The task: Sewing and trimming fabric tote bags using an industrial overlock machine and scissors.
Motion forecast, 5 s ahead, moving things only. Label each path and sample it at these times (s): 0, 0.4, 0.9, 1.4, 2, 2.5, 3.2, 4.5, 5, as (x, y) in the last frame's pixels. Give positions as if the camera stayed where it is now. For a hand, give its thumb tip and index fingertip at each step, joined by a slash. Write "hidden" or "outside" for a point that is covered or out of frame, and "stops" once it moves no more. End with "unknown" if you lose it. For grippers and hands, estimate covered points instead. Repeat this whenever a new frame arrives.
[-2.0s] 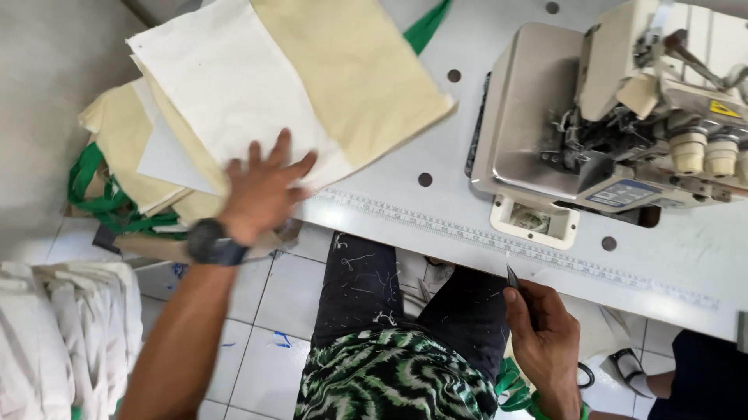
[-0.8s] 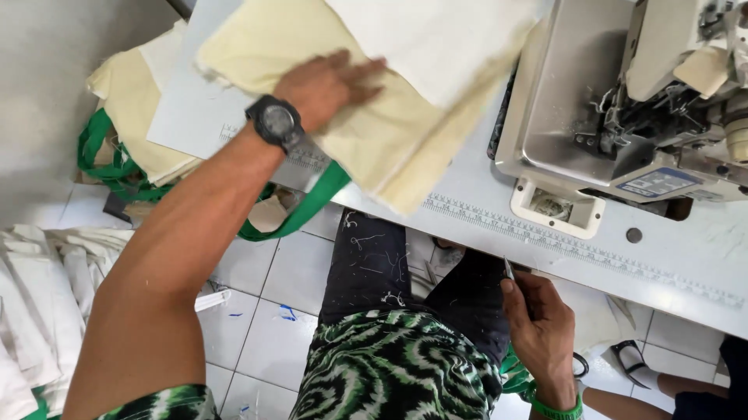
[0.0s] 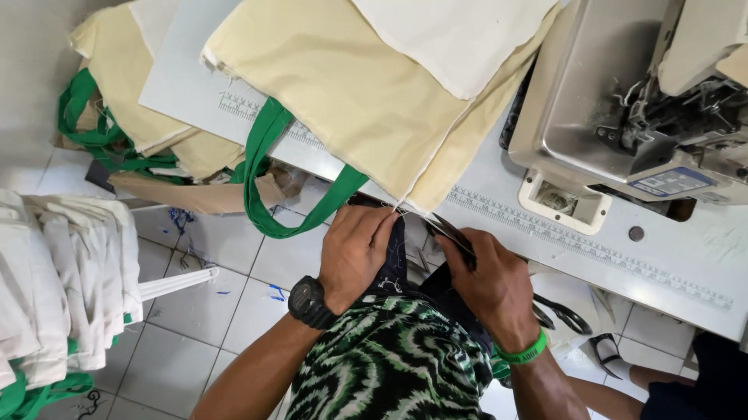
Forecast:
cream and white tote bag with green handles: (386, 82) (386, 75) (383, 79) (382, 79) (382, 75) (381, 72) outside outside outside
black-handled tailor's scissors: (479, 254) (499, 261) (501, 255) (517, 257) (508, 259) (490, 243) outside outside outside
left hand: (396, 216)/(394, 210) (402, 233)/(402, 238) (412, 221)/(410, 208) (416, 228)/(415, 223) (386, 206)/(389, 196) (400, 232)/(389, 239) (330, 80)/(325, 56) unknown
right hand: (442, 243)/(459, 231) (417, 222)/(425, 206) (474, 246)/(482, 231) (430, 225)/(433, 218) (450, 242)/(462, 231) (403, 216)/(409, 205) (743, 275)/outside outside outside

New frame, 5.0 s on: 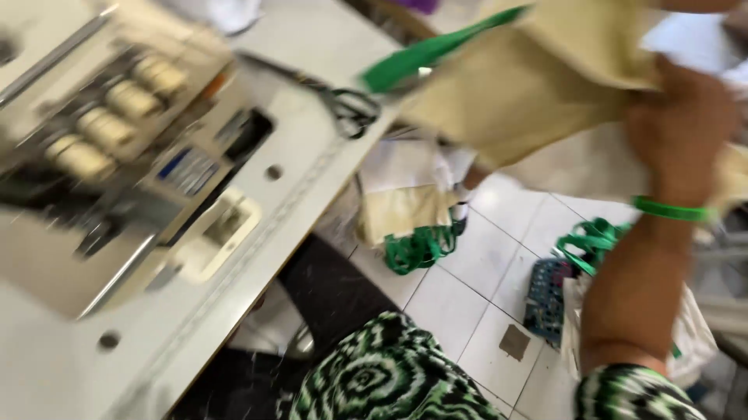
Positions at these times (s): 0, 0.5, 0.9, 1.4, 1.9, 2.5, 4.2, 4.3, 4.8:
cream and white tote bag with green handles: (549, 99) (316, 309) hidden hidden hidden hidden (266, 319) stops
right hand: (627, 107)/(629, 82) (355, 275)/(362, 303) (331, 337)/(325, 308) outside outside outside outside (128, 382)/(95, 374) outside

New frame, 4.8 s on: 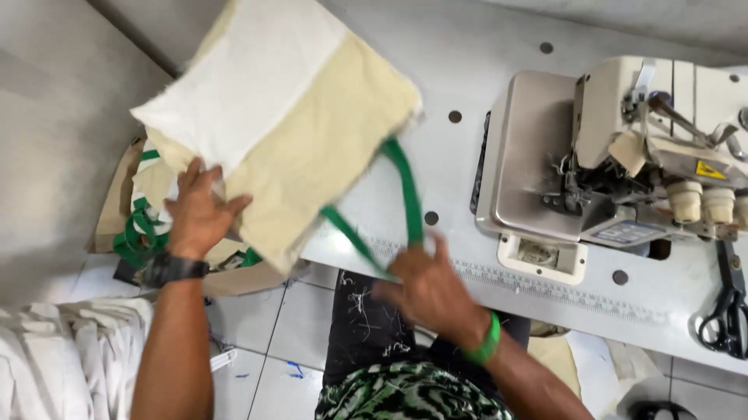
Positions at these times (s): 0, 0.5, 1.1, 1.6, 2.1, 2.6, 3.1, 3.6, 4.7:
cream and white tote bag with green handles: (280, 117) (330, 208) (326, 203) (363, 268) (358, 279) (354, 276) (317, 221) (419, 223) (552, 258)
left hand: (248, 193)/(218, 171) (289, 161)/(248, 126) (298, 113)/(290, 111) (384, 213)/(384, 205) (273, 234)/(253, 218) (274, 234)/(258, 244) (181, 162)/(189, 155) (446, 75)/(463, 79) (578, 222)/(581, 206)
right hand: (372, 300)/(389, 277) (403, 237)/(434, 191) (443, 243)/(454, 219) (395, 229)/(385, 186) (404, 200)/(420, 195) (405, 191)/(403, 185) (431, 174)/(424, 183) (480, 274)/(489, 282) (513, 312)/(507, 314)

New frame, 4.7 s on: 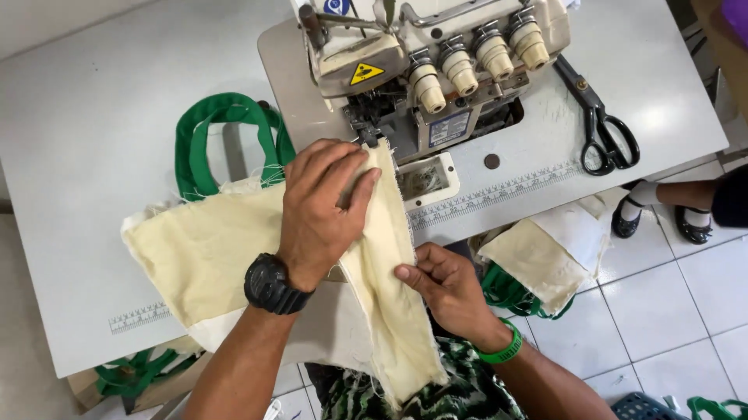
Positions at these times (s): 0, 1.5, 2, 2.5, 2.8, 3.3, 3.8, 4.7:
cream and white tote bag with green handles: (304, 262) (316, 250) (312, 233) (296, 232) (300, 218) (250, 228) (279, 214) (279, 198)
left hand: (378, 171)/(370, 155) (355, 152)/(345, 121) (338, 113)/(329, 123) (309, 100)/(310, 90) (280, 102)/(276, 94) outside/(432, 396) (411, 222)/(379, 210) (377, 187)/(371, 153)
right hand: (406, 269)/(404, 273) (401, 238)/(436, 260) (394, 206)/(406, 222) (381, 190)/(419, 222) (394, 237)/(440, 257) (381, 272)/(383, 269) (414, 268)/(429, 285) (410, 258)/(406, 263)

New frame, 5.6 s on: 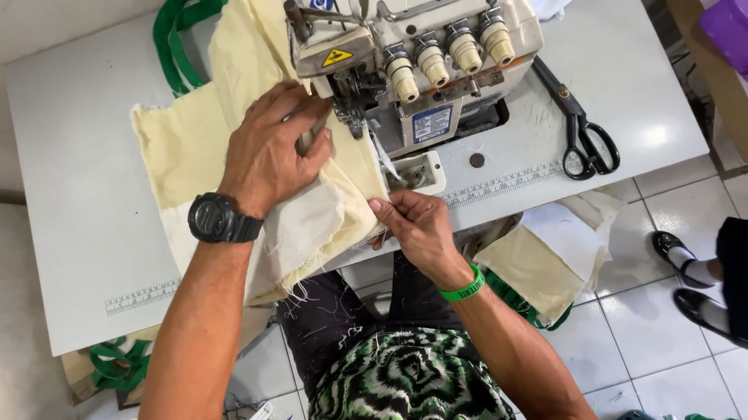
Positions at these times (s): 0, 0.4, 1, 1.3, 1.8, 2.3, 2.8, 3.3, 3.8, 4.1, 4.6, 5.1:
black-handled tailor's scissors: (575, 114) (575, 114) (575, 114) (575, 114) (575, 114) (571, 112) (557, 242) (364, 214) (499, 276) (569, 144) (580, 124) (580, 124)
cream and white tote bag with green handles: (251, 163) (244, 149) (238, 144) (234, 141) (217, 124) (207, 117) (188, 136) (183, 151) (133, 192) (128, 195) (214, 215) (253, 196)
left hand: (323, 130)/(327, 105) (312, 118)/(313, 104) (366, 223)/(376, 174) (343, 203)/(363, 187) (330, 170)/(346, 142) (322, 132)/(334, 117) (296, 96)/(299, 75) (295, 119)/(281, 110) (174, 129)/(154, 127) (195, 154)/(178, 154) (267, 143)/(250, 160) (330, 150)/(324, 140)
right hand: (370, 203)/(372, 217) (366, 189)/(374, 191) (379, 182)/(387, 172) (370, 175)/(387, 172) (430, 152)/(438, 148) (577, 165)/(592, 130) (581, 293)/(574, 245) (387, 250)/(382, 240) (508, 316)/(510, 280) (562, 183)/(574, 159) (349, 236)/(354, 203) (358, 208)/(354, 209)

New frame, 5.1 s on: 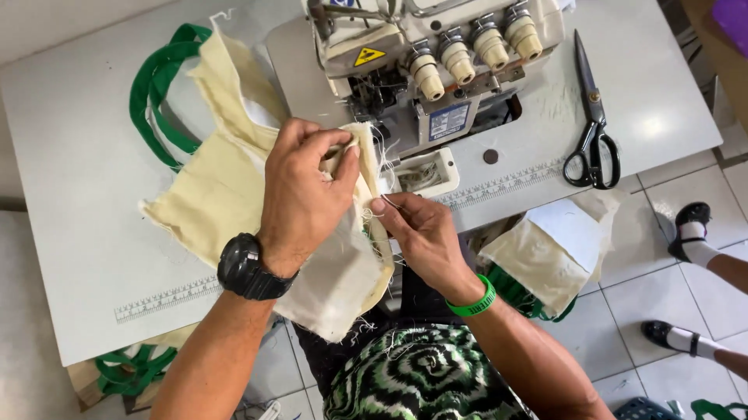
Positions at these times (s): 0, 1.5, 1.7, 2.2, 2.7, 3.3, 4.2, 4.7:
cream and white tote bag with green handles: (275, 198) (301, 202) (304, 208) (306, 217) (314, 218) (310, 222) (314, 199) (314, 187)
left hand: (354, 151)/(346, 140) (367, 148)/(363, 131) (367, 149)/(363, 133) (358, 137)/(358, 123) (353, 125)/(347, 107) (381, 190)/(367, 153) (356, 128)/(349, 116) (343, 108)/(340, 91)
right hand: (380, 208)/(374, 209) (393, 188)/(390, 201) (397, 200)/(394, 211) (395, 190)/(391, 205) (396, 180)/(395, 191) (395, 235)/(398, 237) (398, 209)/(403, 225) (394, 181)/(401, 196)

